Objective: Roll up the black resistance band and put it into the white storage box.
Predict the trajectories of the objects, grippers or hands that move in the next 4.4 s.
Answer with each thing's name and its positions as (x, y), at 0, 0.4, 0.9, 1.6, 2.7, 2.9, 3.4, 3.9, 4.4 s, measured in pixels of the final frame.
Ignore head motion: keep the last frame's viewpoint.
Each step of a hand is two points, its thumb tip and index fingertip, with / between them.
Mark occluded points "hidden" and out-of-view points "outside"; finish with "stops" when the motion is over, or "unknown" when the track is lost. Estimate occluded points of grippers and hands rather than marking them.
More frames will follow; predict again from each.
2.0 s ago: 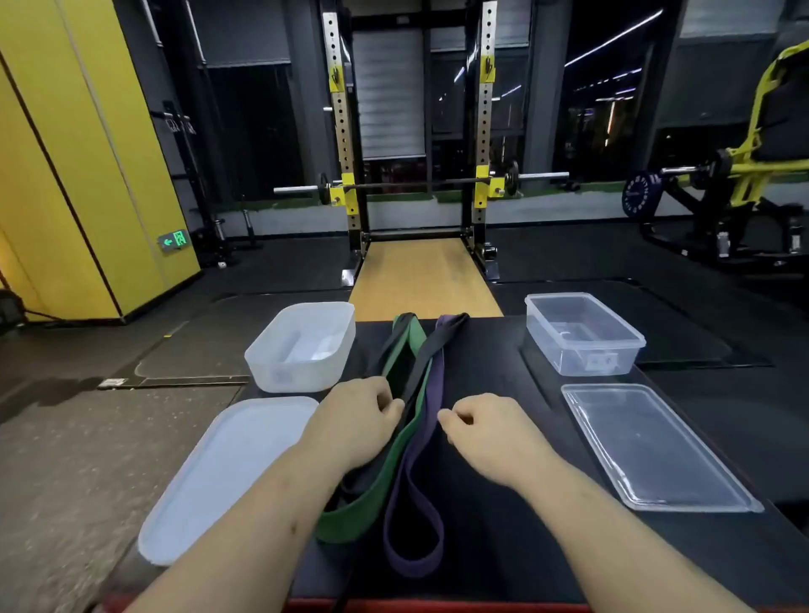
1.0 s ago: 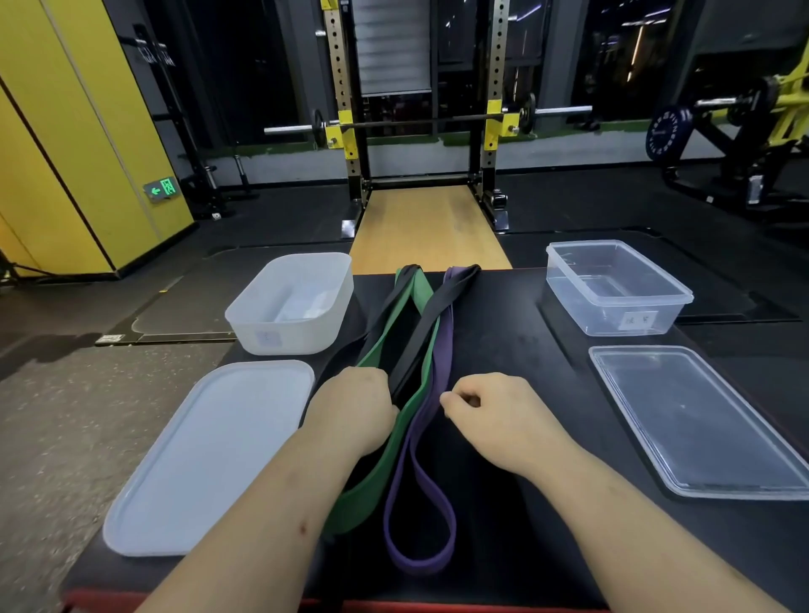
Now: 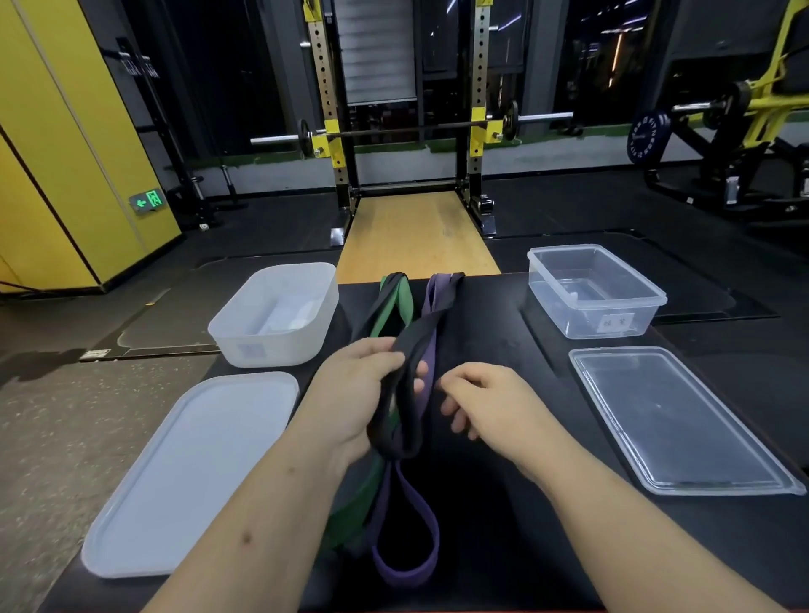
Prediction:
black resistance band: (407, 360) (478, 381) (508, 392) (551, 391) (510, 403) (511, 401) (513, 403) (507, 393) (505, 392)
purple resistance band: (418, 404) (418, 404) (418, 404) (386, 374) (400, 393) stops
left hand: (397, 358)/(408, 347) (492, 414)/(490, 389) (517, 425)/(513, 429) (437, 400)/(425, 389) (504, 421)/(512, 423) (508, 418)/(510, 410) (522, 425)/(515, 425) (515, 426)/(504, 423) (515, 436)/(495, 433)
right hand: (450, 381)/(435, 396) (486, 361)/(464, 383) (501, 358)/(496, 355) (545, 372)/(535, 373) (512, 400)/(506, 389) (512, 397)/(509, 374) (514, 378)/(509, 372) (502, 321)/(485, 323) (491, 326)/(483, 320)

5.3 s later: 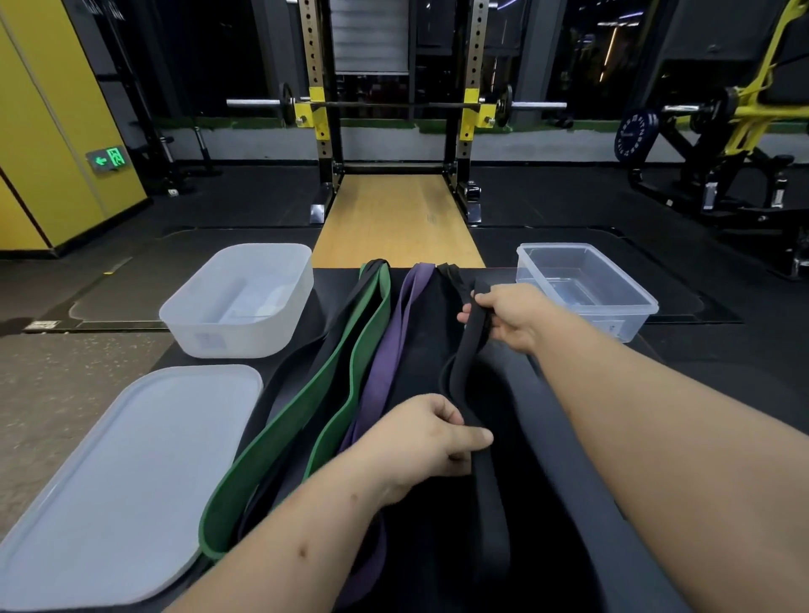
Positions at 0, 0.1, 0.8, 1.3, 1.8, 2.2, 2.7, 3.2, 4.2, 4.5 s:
black resistance band: (460, 392) (456, 390) (502, 392) (490, 388) (489, 391) (480, 382) (478, 386) (479, 402) (507, 435) (505, 435)
left hand: (493, 440)/(466, 430) (483, 411)/(456, 423) (492, 362)/(484, 363) (491, 361)/(487, 347) (485, 366)/(480, 342) (473, 365)/(490, 350) (469, 366)/(490, 358) (486, 396)/(495, 406) (521, 566)/(511, 564) (504, 555)/(493, 541)
right hand: (478, 301)/(470, 299) (475, 301)/(469, 297) (471, 298)/(463, 302) (486, 301)/(478, 294) (482, 313)/(475, 310) (482, 316)/(469, 309) (470, 319)/(461, 327) (480, 371)/(473, 374) (500, 474)/(516, 432) (510, 479)/(510, 450)

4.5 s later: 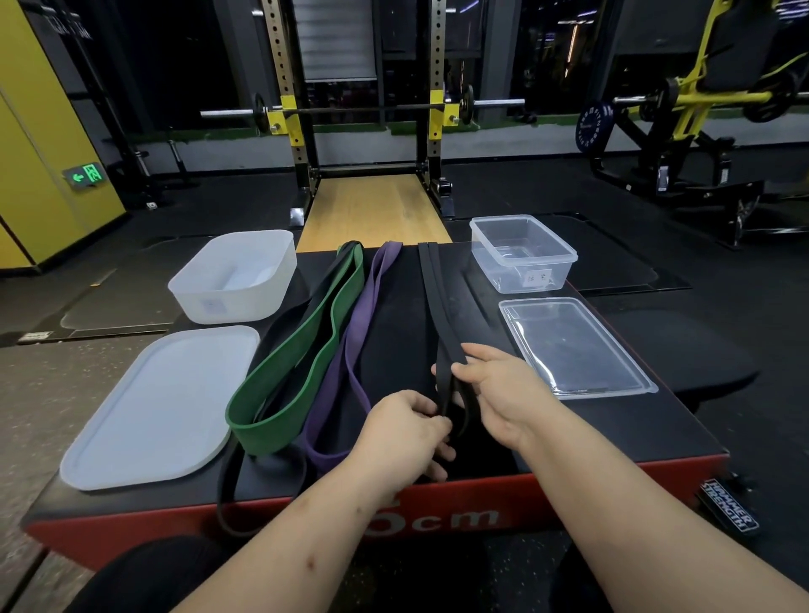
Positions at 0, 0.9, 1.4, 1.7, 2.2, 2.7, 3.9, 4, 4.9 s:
black resistance band: (446, 339) (438, 344) (438, 347) (438, 346) (438, 348) (437, 343) (430, 333) (430, 334) (439, 337)
left hand: (447, 415)/(441, 411) (437, 424)/(450, 434) (454, 430)/(440, 420) (459, 411)/(453, 411) (456, 408)/(444, 409) (435, 355)/(435, 372) (429, 347)/(432, 341) (429, 344)/(435, 338) (437, 343)/(441, 349)
right hand: (453, 373)/(453, 353) (465, 408)/(444, 406) (449, 415)/(451, 388) (444, 393)/(452, 387) (443, 376)/(449, 365) (439, 367)/(444, 355) (446, 332)/(439, 335) (440, 325)/(435, 321) (427, 273)/(422, 273)

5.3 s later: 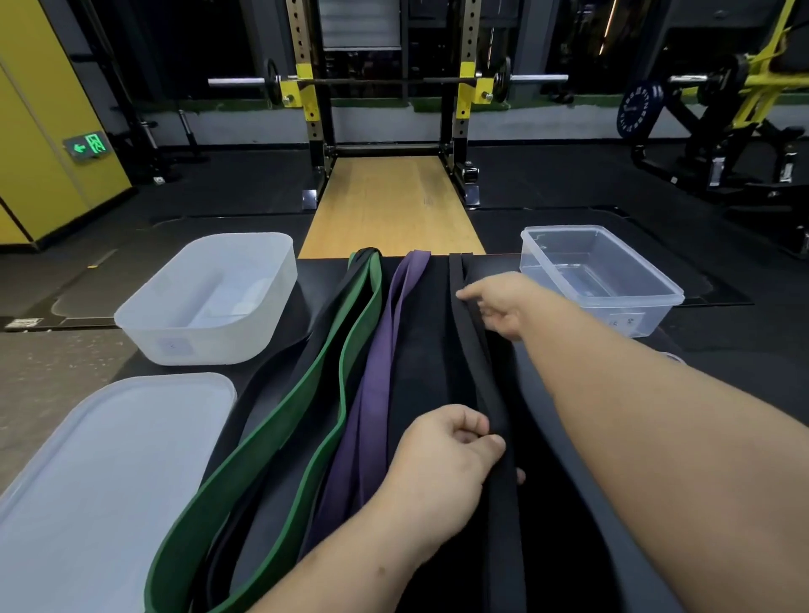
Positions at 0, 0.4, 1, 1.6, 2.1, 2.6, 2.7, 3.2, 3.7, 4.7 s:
black resistance band: (493, 404) (493, 401) (467, 390) (474, 393) (477, 394) (477, 391) (477, 391) (480, 395) (481, 414) (510, 476)
left hand: (499, 442)/(493, 442) (497, 443)/(494, 446) (472, 417)/(473, 420) (477, 424)/(477, 427) (472, 419)/(475, 421) (481, 424)/(482, 424) (479, 426)/(479, 427) (478, 427)/(477, 428) (485, 442)/(490, 442) outside/(512, 568)
right hand: (455, 303)/(456, 300) (468, 284)/(462, 270) (451, 267)/(446, 268) (423, 304)/(452, 300) (467, 292)/(465, 286) (458, 275)/(451, 258) (463, 280)/(459, 266) (463, 287)/(461, 267) (477, 336)/(480, 320) (518, 558)/(509, 507)

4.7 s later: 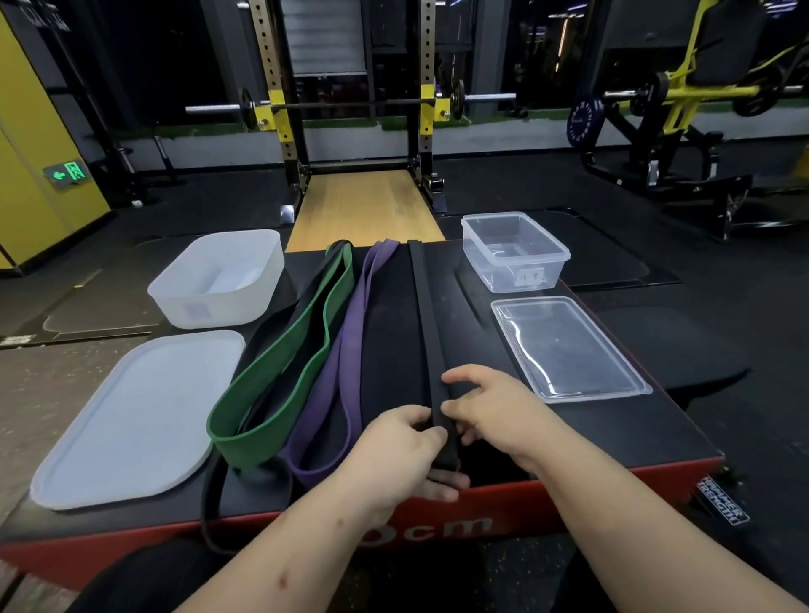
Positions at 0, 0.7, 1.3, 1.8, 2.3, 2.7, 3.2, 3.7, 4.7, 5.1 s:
left hand: (440, 428)/(438, 408) (450, 442)/(439, 443) (448, 482)/(450, 466) (451, 451)/(444, 455) (448, 449)/(442, 445) (453, 458)/(453, 428) (448, 440)/(452, 404) (447, 411)/(446, 376) (457, 440)/(453, 399) (452, 430)/(449, 387)
right hand: (442, 405)/(437, 379) (439, 418)/(439, 413) (442, 425)/(440, 427) (446, 461)/(443, 458) (447, 440)/(450, 438) (448, 433)/(443, 440) (446, 432)/(441, 429) (446, 417)/(434, 393) (458, 436)/(436, 392) (451, 441)/(445, 425)

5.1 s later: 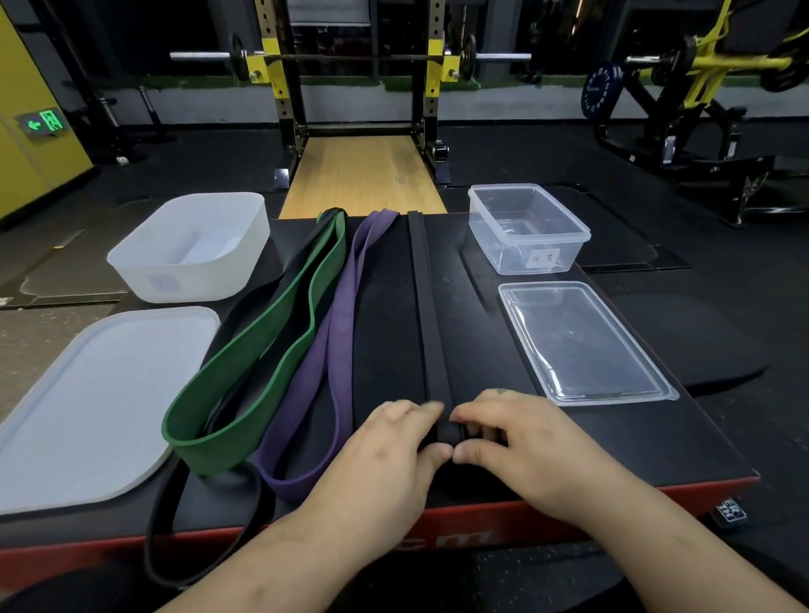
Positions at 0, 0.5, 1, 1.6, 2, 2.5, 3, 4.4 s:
black resistance band: (435, 360) (436, 354) (436, 347) (436, 363) (435, 385) (440, 402) (437, 390) (433, 364)
left hand: (452, 438)/(451, 387) (455, 445)/(454, 397) (449, 424)/(447, 381) (451, 429)/(452, 383) (463, 475)/(458, 413) (461, 491)/(454, 428) (455, 463)/(446, 419) (441, 429)/(440, 375)
right hand: (450, 450)/(443, 429) (452, 425)/(436, 405) (455, 418)/(442, 382) (454, 444)/(437, 402) (463, 485)/(440, 433) (460, 489)/(447, 448) (458, 479)/(444, 428) (447, 431)/(440, 389)

